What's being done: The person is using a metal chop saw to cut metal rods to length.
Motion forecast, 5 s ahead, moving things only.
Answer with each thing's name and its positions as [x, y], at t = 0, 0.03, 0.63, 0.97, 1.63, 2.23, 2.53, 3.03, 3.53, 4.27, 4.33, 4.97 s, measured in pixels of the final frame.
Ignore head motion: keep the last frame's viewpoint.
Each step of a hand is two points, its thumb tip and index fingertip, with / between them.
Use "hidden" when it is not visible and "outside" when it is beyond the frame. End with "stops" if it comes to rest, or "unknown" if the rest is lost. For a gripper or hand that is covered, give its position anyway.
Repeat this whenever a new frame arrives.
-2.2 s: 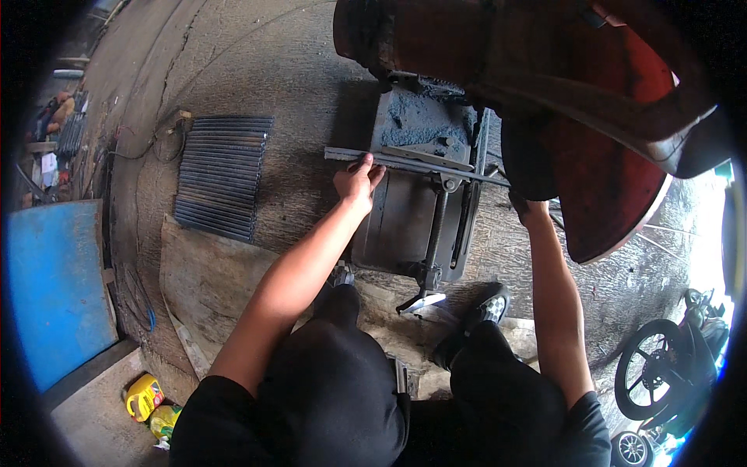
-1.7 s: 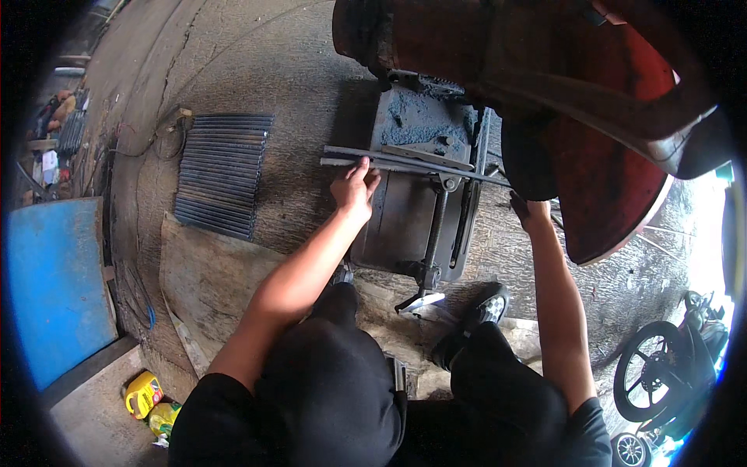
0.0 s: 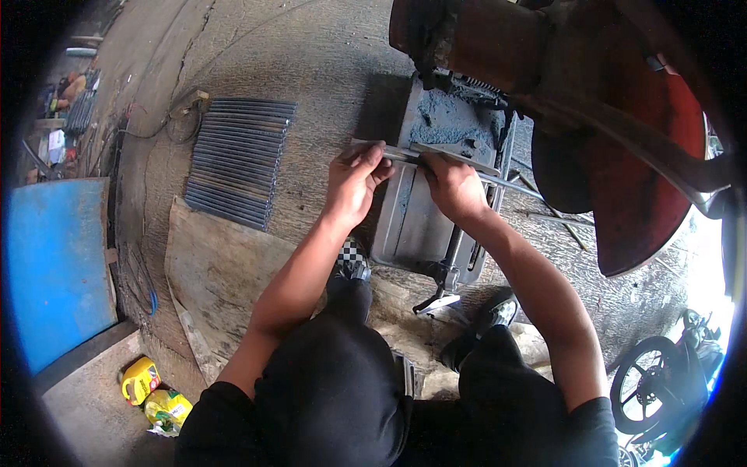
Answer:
bunch of grey metal rods: [418, 158] [418, 158] [423, 160] [432, 162] [430, 163] [432, 164] stops
left hand: [363, 142]/[374, 145] [365, 143]/[374, 146] [379, 159]/[379, 148] [375, 152]/[378, 151] [365, 147]/[367, 150] [371, 148]/[364, 147] stops
right hand: [428, 170]/[425, 153] [428, 170]/[425, 154] [424, 170]/[423, 159] [447, 183]/[446, 168] [516, 202]/[516, 196] [520, 182]/[512, 183] [520, 184]/[516, 182] [525, 181]/[520, 183] [521, 184]/[516, 186] [509, 190]/[511, 187] stops

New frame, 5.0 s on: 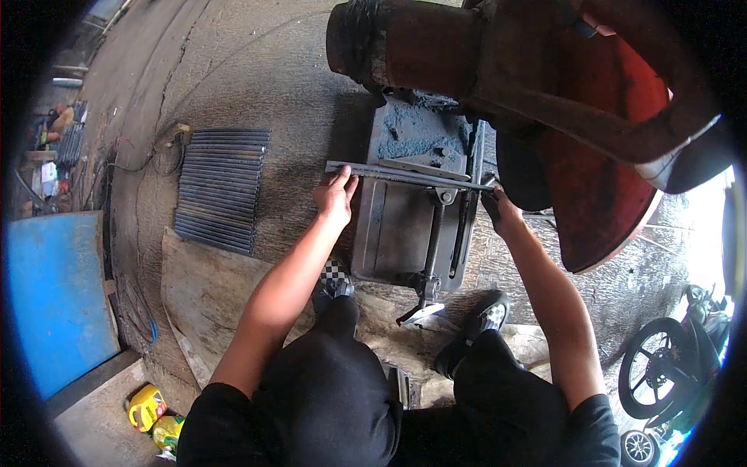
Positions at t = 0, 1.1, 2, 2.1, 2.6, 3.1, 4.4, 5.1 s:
bunch of grey metal rods: [410, 177] [409, 177] [410, 176] [410, 175] [387, 167] hidden hidden hidden
red chop saw head with motor and blade guard: [537, 85] [537, 85] [540, 90] [538, 93] [490, 185] [457, 224] [457, 215] [459, 206]
left hand: [348, 169]/[342, 168] [346, 169]/[339, 167] [352, 168]/[344, 166] [351, 167]/[343, 165] [341, 161]/[339, 161] [350, 174]/[345, 163] [296, 144]/[292, 133] [339, 230]/[325, 232]
right hand: [488, 190]/[492, 188] [495, 190]/[497, 190] [578, 62]/[584, 40] [586, 58]/[592, 35] [580, 200]/[626, 154] [507, 261]/[558, 253] [473, 270]/[520, 247] [472, 266]/[520, 247]

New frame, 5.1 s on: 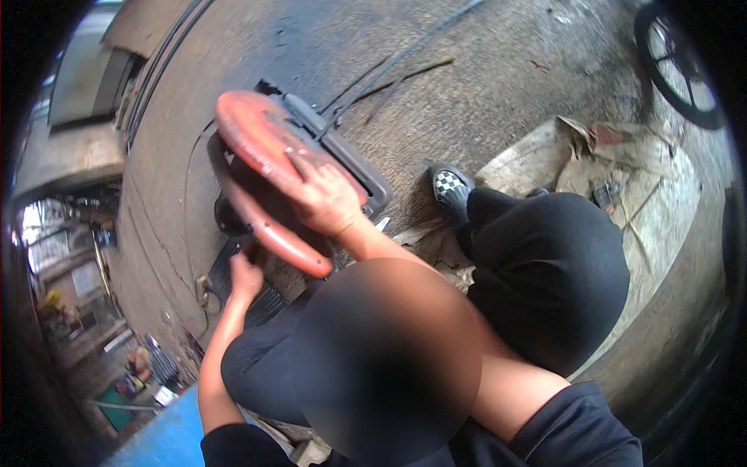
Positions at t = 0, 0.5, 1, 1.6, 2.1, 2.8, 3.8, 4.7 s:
red chop saw head with motor and blade guard: [263, 181] [276, 170] [279, 157] [264, 67] [277, 56] [277, 56] [277, 56] [223, 112]
left hand: [264, 248]/[263, 255] [291, 217]/[290, 210] [280, 204]/[284, 199] [279, 203]/[278, 204] stops
right hand: [295, 196]/[267, 168] [311, 177]/[289, 153] [283, 163]/[262, 131] [293, 94]/[283, 82] [348, 122]/[345, 115] [347, 119]/[343, 114] [349, 120]/[342, 115] [140, 118]/[144, 104]

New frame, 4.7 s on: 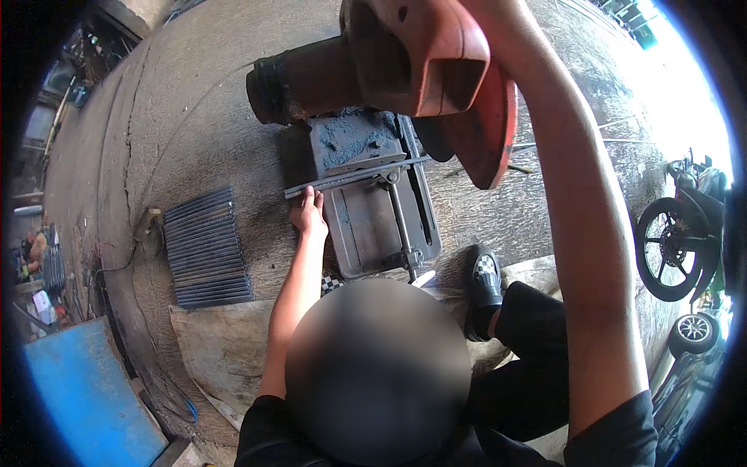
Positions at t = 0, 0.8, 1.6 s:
bunch of grey metal rods: [356, 176] [340, 179] hidden
red chop saw head with motor and blade guard: [409, 72] [405, 144] [406, 178]
right hand: outside [467, 140]/[491, 95] [457, 202]/[486, 170]

